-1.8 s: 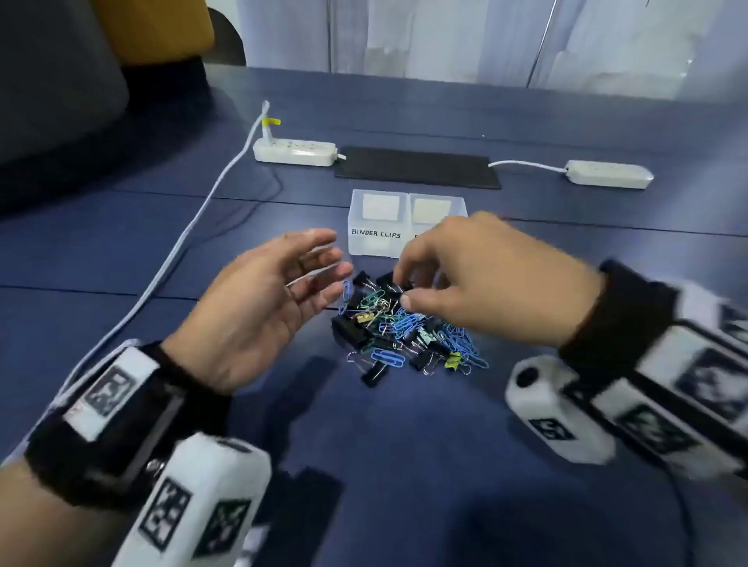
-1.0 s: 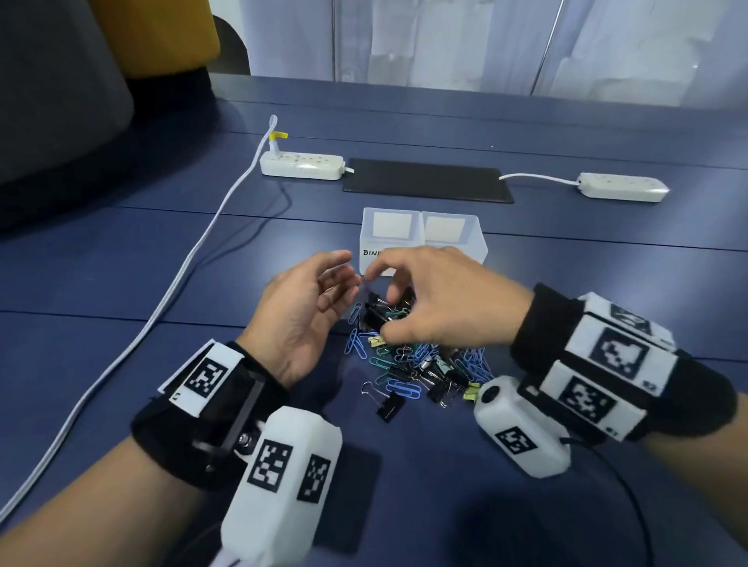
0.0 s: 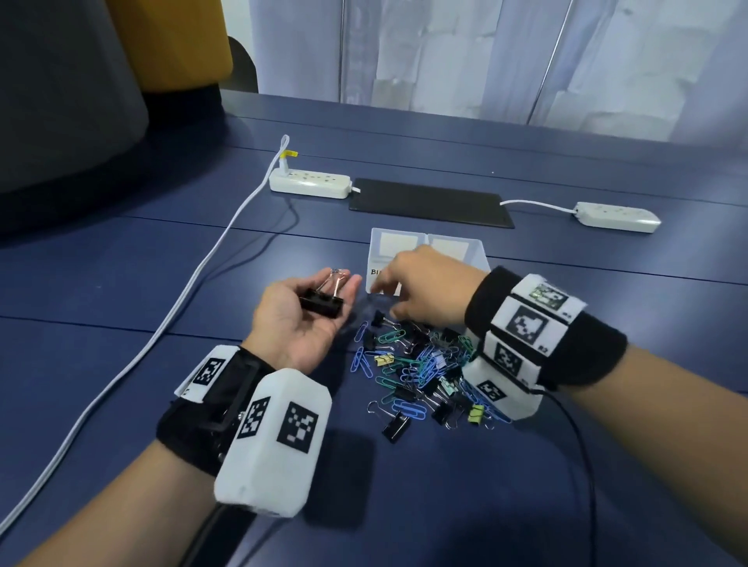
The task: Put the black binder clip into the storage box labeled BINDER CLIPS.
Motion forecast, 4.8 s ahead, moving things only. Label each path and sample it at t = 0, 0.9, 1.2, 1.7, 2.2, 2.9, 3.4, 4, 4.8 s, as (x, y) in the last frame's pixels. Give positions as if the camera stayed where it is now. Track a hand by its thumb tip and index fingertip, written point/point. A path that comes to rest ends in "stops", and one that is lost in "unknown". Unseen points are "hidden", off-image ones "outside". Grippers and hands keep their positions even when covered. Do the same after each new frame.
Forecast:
large black binder clip: (321, 304) (319, 307) (318, 305) (335, 309) (345, 304) (348, 316) (334, 304) (317, 307) (269, 297)
yellow-green binder clip: (476, 414) (485, 434) (484, 480) stops
small black binder clip: hidden hidden hidden hidden hidden hidden hidden (323, 275) (310, 329)
left hand: (331, 277)/(343, 264) (318, 276)/(332, 270) (317, 272)/(328, 267) (341, 284)/(353, 276) (362, 279)/(390, 268) (365, 276)/(381, 272) (330, 269)/(355, 277) (322, 274)/(330, 253) (271, 256)/(283, 255)
right hand: (387, 308)/(370, 295) (368, 311)/(367, 297) (363, 351)/(362, 329) (352, 294)/(353, 273) (403, 289)/(371, 287) (397, 289)/(380, 285) (346, 340)/(334, 328) (405, 332)/(398, 336) (381, 343)/(367, 352)

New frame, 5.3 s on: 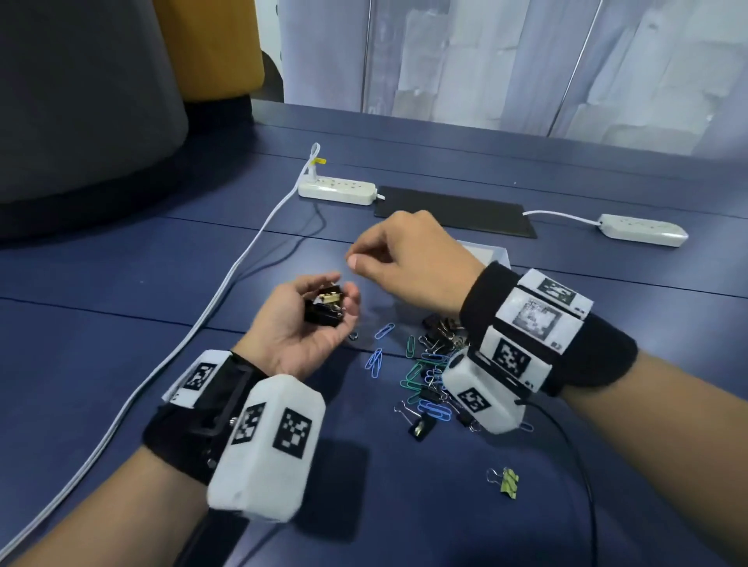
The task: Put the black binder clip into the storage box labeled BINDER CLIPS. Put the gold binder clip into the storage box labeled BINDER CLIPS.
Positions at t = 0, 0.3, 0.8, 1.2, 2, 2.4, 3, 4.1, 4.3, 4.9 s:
large black binder clip: (323, 316) (282, 304) (342, 318) (365, 326) (366, 327) (381, 318) hidden (436, 254) stops
small gold binder clip: (331, 299) (289, 287) (348, 302) (372, 310) (378, 311) (385, 304) hidden hidden hidden hidden
small black binder clip: (338, 324) (338, 322) (383, 267) hidden hidden hidden hidden hidden hidden hidden
small black binder clip: hidden hidden hidden hidden (449, 320) (449, 320) (449, 320) (447, 317) (439, 284) (352, 303)
left hand: (338, 275)/(346, 275) (301, 262)/(305, 264) (354, 277)/(363, 279) (379, 288)/(388, 286) (373, 284)/(391, 285) (397, 269)/(404, 279) (427, 249)/(441, 254) (424, 233)/(431, 229) (405, 261)/(416, 263) (353, 271)/(382, 283)
right hand: (353, 260)/(351, 266) (327, 340)/(317, 320) (380, 277)/(376, 266) (435, 298)/(429, 297) (413, 275)/(409, 275) (426, 261)/(424, 256) (526, 317)/(520, 314) (455, 318)/(436, 314) (441, 291)/(432, 287) (425, 335)/(423, 323)

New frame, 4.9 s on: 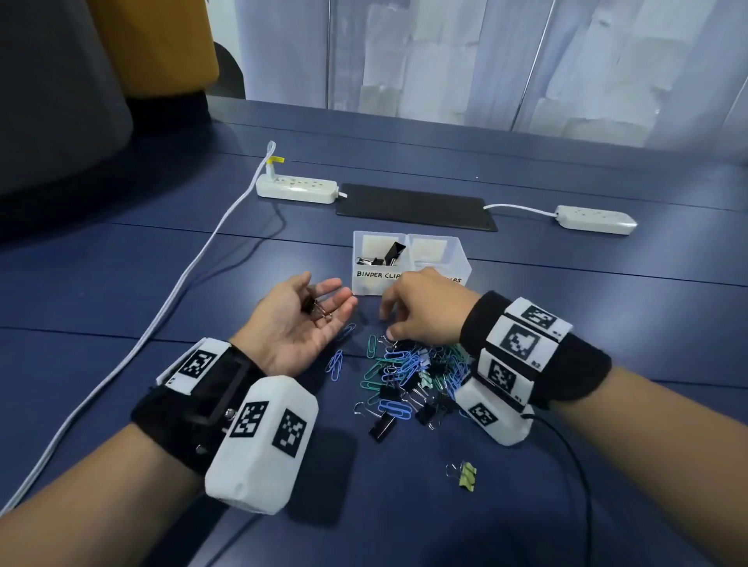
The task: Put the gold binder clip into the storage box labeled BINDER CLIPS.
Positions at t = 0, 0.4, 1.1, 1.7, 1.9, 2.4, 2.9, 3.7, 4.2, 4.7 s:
black binder clip: (382, 427) (382, 427) (382, 427) (382, 427) (382, 427) (382, 427) (382, 427) (382, 427) (375, 415) (391, 370)
small black binder clip: (310, 305) (328, 310) (302, 302) (339, 319) (316, 322) (334, 323) (347, 322) (371, 326) (332, 315) (335, 326)
left hand: (309, 273)/(340, 283) (336, 278)/(359, 289) (298, 273)/(330, 282) (344, 288)/(368, 290) (320, 289)/(351, 296) (341, 285)/(366, 294) (348, 286)/(378, 296) (376, 287)/(404, 296) (331, 281)/(358, 291) (338, 291)/(364, 299)
right hand: (385, 334)/(384, 322) (381, 282)/(379, 287) (375, 343)/(364, 331) (352, 297)/(348, 287) (379, 329)/(386, 320) (374, 296)/(370, 284) (442, 328)/(414, 327) (403, 305)/(399, 297) (363, 441)/(360, 414) (381, 396)/(372, 379)

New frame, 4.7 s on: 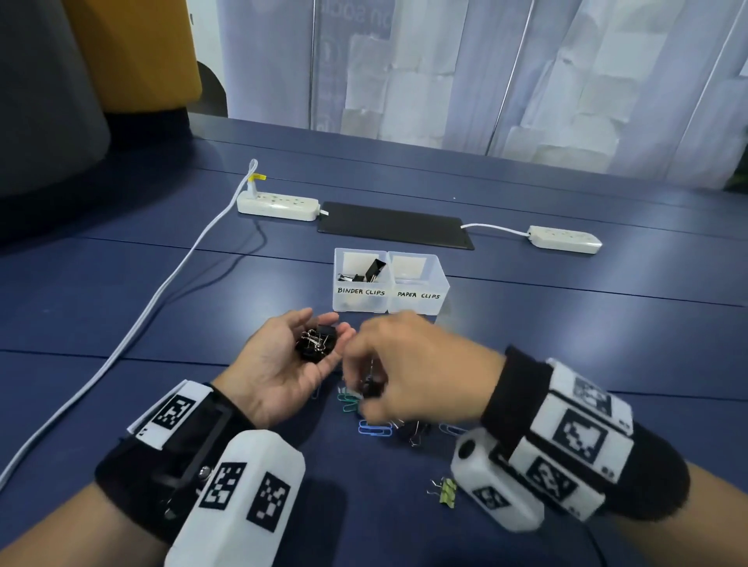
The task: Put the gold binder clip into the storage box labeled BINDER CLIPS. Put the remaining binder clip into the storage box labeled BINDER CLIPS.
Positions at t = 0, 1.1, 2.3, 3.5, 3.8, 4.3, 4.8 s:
yellow-green binder clip: (448, 492) (402, 335) hidden hidden hidden hidden hidden
small black binder clip: (314, 343) (363, 357) hidden hidden hidden hidden hidden
small black binder clip: hidden hidden hidden hidden hidden (363, 349) (319, 349)
left hand: (318, 307)/(345, 315) (369, 321)/(390, 326) (377, 283)/(376, 282) (359, 307)/(386, 330) (356, 286)/(382, 309) (351, 305)/(396, 321) (305, 307)/(342, 319)
right hand: (361, 412)/(352, 395) (396, 351)/(392, 345) (434, 368)/(435, 365) (395, 360)/(396, 352) (418, 389)/(400, 369) (367, 333)/(369, 316) (393, 400)/(389, 392)

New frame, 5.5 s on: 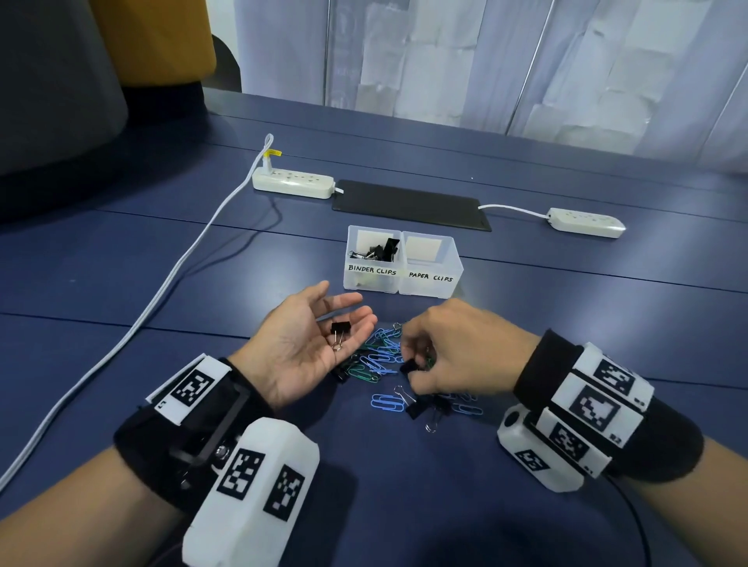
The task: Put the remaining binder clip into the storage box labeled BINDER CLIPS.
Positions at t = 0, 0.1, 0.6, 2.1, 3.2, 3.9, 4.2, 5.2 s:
small black binder clip: (340, 329) (338, 329) (286, 316) (354, 345) (383, 361) (357, 331) (346, 330) (358, 332)
small black binder clip: (410, 366) (401, 350) (291, 314) hidden hidden hidden hidden hidden
lavender binder clip: hidden hidden hidden hidden hidden (416, 314) (422, 334) (403, 309)
left hand: (331, 283)/(366, 300) (332, 284)/(364, 301) (280, 277)/(314, 287) (358, 307)/(388, 322) (390, 318)/(418, 323) (361, 298)/(388, 307) (353, 297)/(376, 304) (367, 296)/(392, 305)
right hand: (409, 378)/(410, 365) (400, 361)/(402, 352) (341, 352)/(336, 340) (407, 366)/(402, 350) (387, 343)/(387, 337) (420, 304)/(413, 307) (427, 325)/(414, 333) (408, 304)/(400, 298)

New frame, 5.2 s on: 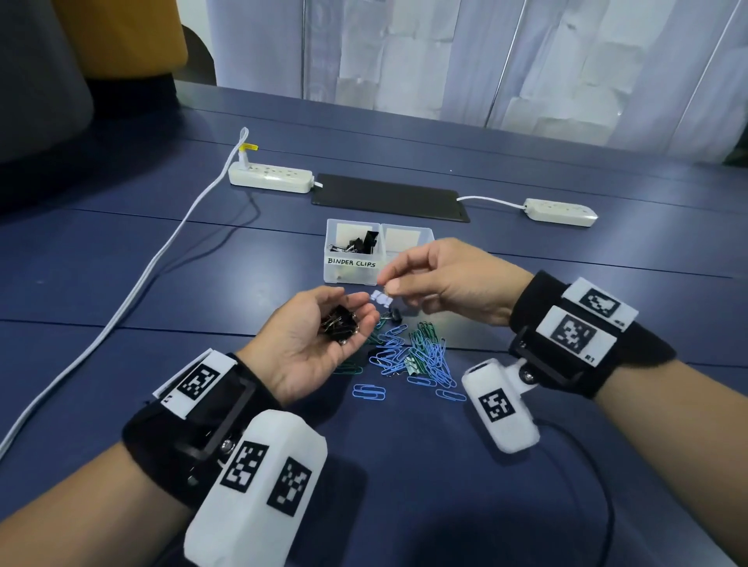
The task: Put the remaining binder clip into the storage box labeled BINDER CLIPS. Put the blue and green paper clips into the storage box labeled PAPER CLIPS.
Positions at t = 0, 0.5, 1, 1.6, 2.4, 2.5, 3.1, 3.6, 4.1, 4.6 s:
small black binder clip: (338, 324) (321, 319) (329, 318) hidden hidden hidden hidden hidden hidden hidden
lavender binder clip: (381, 299) (336, 306) (346, 309) hidden hidden hidden hidden hidden hidden hidden
mint green binder clip: (413, 366) (413, 366) (413, 366) (413, 366) (413, 366) (413, 366) (410, 380) (423, 353) (425, 342) (413, 339)
small black binder clip: hidden (376, 355) (376, 355) (376, 355) (376, 355) (376, 355) (376, 355) (382, 356) (389, 356) (390, 346)
left hand: (346, 288)/(371, 296) (335, 285)/(355, 288) (345, 282)/(361, 286) (367, 211)/(373, 217) (375, 260)/(369, 255) (378, 255)/(369, 253) (373, 328)/(374, 325) (385, 348)/(388, 342) (380, 342)/(386, 342) (390, 334)/(400, 333)
right hand: (386, 295)/(378, 288) (393, 323)/(384, 305) (367, 292)/(366, 288) (421, 290)/(416, 292) (406, 337)/(396, 328) (399, 348)/(386, 342) (408, 390)/(414, 382) (430, 344)/(431, 349) (431, 336)/(436, 342) (420, 334)/(424, 340)

